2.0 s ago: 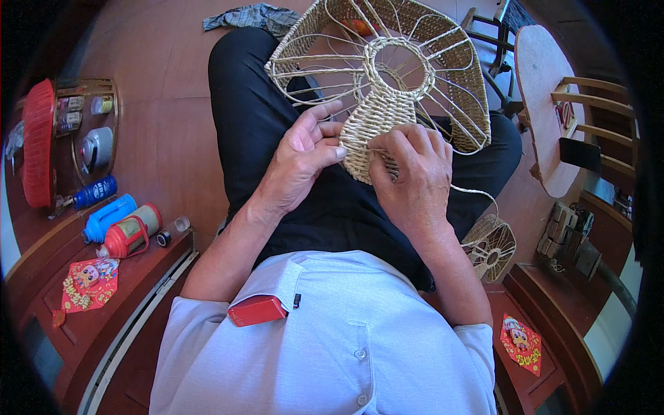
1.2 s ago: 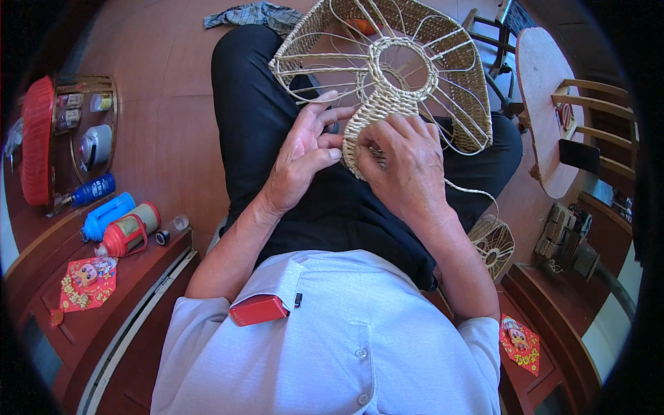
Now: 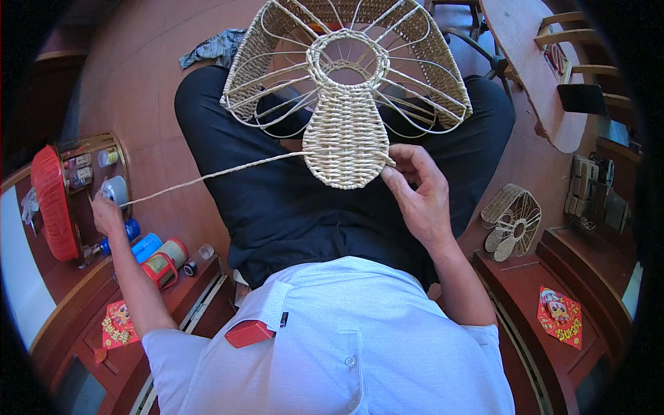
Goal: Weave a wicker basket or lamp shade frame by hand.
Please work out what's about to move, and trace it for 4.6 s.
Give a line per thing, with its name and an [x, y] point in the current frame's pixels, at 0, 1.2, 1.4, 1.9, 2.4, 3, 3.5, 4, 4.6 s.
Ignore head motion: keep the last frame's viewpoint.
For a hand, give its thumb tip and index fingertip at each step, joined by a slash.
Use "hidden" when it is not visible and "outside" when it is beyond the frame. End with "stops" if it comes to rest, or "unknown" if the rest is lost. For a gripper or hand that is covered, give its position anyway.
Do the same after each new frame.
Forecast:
twisted wicker strand: [213, 175] [263, 154] [275, 155] [222, 179] [221, 182] [235, 195] [237, 196] [242, 201] [233, 186]
left hand: [104, 186]/[99, 179] [243, 157]/[243, 153] [271, 169]/[268, 140] [294, 159]/[298, 150] [290, 157]/[298, 153] [309, 155]/[317, 155] [311, 153]/[318, 153] [315, 156]/[324, 157] [323, 138]/[330, 137]
right hand: [387, 171]/[389, 152] [391, 151]/[394, 145] [392, 150]/[396, 145] [385, 151]/[380, 148] [386, 149]/[382, 143] [360, 165]/[362, 141] [360, 167]/[360, 144] [355, 171]/[357, 148] [359, 136]/[358, 121]

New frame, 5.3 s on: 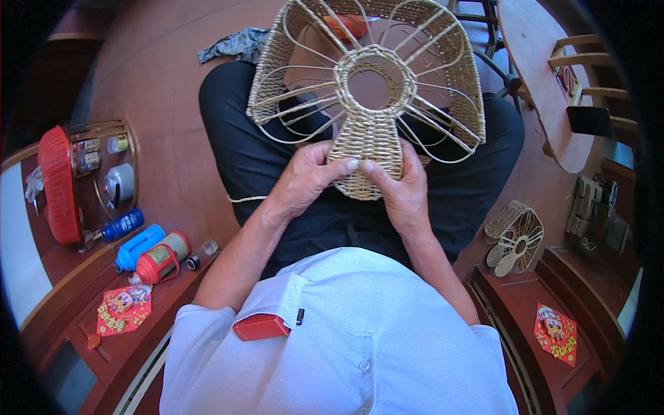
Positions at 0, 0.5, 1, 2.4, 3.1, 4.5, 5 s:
woven wicker basket frame: [371, 93] [373, 93] [372, 93] [368, 87] [385, 83] [374, 89] [371, 87]
twisted wicker strand: [254, 198] [262, 198] [262, 196] [263, 128] [277, 153] [270, 164] [273, 161]
orange-handled scissors: hidden hidden hidden hidden [308, 147] [225, 229] [309, 220]
left hand: [355, 160]/[360, 156] [348, 146]/[358, 153] [356, 147]/[363, 139] [171, 144]/[172, 146] [311, 206]/[312, 206] [232, 220]/[230, 230] [320, 249]/[315, 238]
right hand: [366, 160]/[377, 136] [376, 138]/[379, 115] [381, 144]/[381, 124] [396, 165]/[360, 134] [411, 161]/[391, 141] [377, 169]/[351, 150] [370, 159]/[360, 138]

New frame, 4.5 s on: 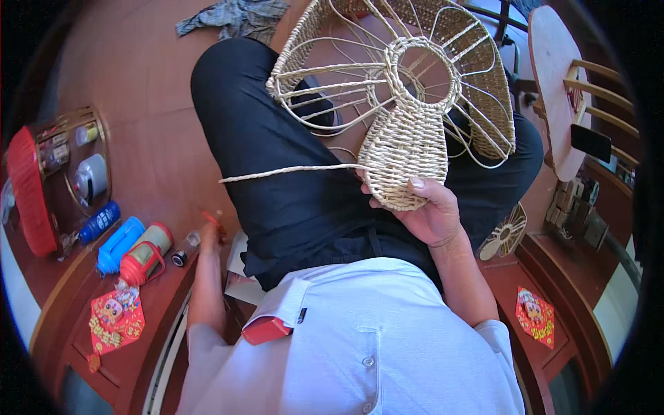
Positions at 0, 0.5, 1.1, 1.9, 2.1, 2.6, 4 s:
woven wicker basket frame: [415, 91] [410, 87] [410, 89] [410, 90] [411, 90] [409, 85] [507, 259]
twisted wicker strand: [293, 169] [293, 163] [289, 160] [289, 162] [284, 158] hidden hidden
orange-handled scissors: [213, 220] [329, 227] [344, 193] [343, 195] [343, 195] [202, 178] [183, 60]
left hand: [219, 210]/[219, 221] [348, 261]/[338, 247] [362, 230]/[348, 218] [359, 225]/[356, 219] [362, 229]/[360, 223] [239, 171]/[224, 159] [223, 72]/[214, 68]
right hand: [416, 183]/[377, 151] [402, 167]/[386, 139] [397, 165]/[382, 137] [397, 166]/[382, 138] [398, 165]/[383, 137] [400, 164]/[384, 138] [503, 266]/[501, 256]

